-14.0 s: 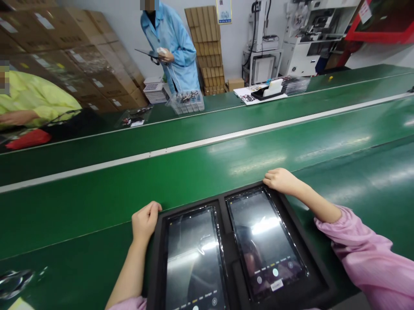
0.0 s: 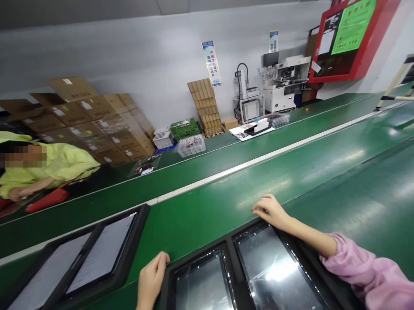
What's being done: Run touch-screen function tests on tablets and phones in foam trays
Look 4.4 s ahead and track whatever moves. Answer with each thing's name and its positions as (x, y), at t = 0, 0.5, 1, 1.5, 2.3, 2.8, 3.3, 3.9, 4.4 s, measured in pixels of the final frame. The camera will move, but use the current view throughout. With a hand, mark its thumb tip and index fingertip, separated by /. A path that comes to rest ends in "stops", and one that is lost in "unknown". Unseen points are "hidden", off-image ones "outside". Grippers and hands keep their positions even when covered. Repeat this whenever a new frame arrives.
black foam tray with two tablets: (241, 284) (241, 284) (233, 267) (293, 174) stops
black foam tray with two tablets: (81, 258) (81, 258) (81, 258) (111, 251) (215, 269) outside outside stops
left hand: (165, 256)/(166, 267) (165, 255)/(166, 267) (142, 263)/(149, 266) (160, 256)/(154, 261) outside outside outside outside/(167, 304) outside/(182, 306)
right hand: (255, 209)/(252, 209) outside outside (248, 253)/(250, 259) (281, 260)/(270, 237) (295, 279)/(281, 253) (295, 280)/(277, 276) (286, 297)/(276, 302) (288, 269)/(276, 268)

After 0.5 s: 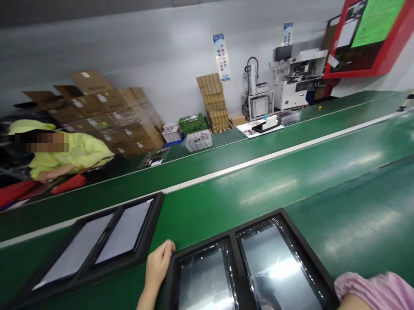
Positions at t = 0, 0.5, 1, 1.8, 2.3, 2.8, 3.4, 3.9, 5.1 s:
black foam tray with two tablets: (241, 277) (242, 258) (314, 163) stops
black foam tray with two tablets: (100, 242) (100, 242) (123, 235) (219, 261) (253, 305) stops
left hand: (171, 243)/(172, 255) (151, 249)/(156, 252) (167, 244)/(161, 248) outside outside outside/(180, 297) outside/(172, 288) outside/(186, 292) (197, 304)/(204, 293)
right hand: outside outside (250, 249)/(253, 255) (285, 259)/(274, 236) (298, 280)/(285, 252) (299, 281)/(280, 274) (289, 296)/(278, 299) (292, 269)/(279, 266) (281, 268)/(271, 259)

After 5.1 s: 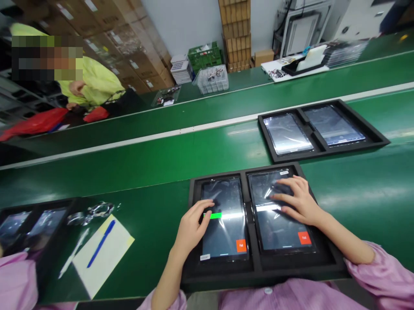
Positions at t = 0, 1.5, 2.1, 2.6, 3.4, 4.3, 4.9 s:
left hand: (209, 210)/(213, 205) (224, 187)/(227, 187) (224, 186)/(222, 184) (223, 185)/(217, 183) (222, 179)/(216, 184) (219, 181)/(219, 185) (238, 218)/(240, 181)
right hand: (280, 203)/(271, 196) (289, 172)/(284, 178) (283, 166)/(288, 175) (281, 165)/(287, 172) (272, 178)/(281, 169) (288, 173)/(286, 173) (287, 189)/(288, 177)

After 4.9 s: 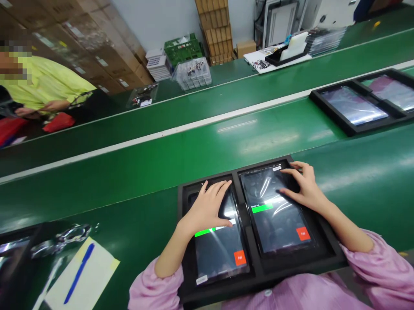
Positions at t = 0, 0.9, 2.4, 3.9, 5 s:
left hand: (234, 222)/(232, 182) (237, 222)/(234, 200) (229, 199)/(232, 194) (220, 183)/(222, 186) (215, 185)/(222, 186)
right hand: (282, 185)/(282, 173) (296, 183)/(291, 184) (296, 183)/(287, 179) stops

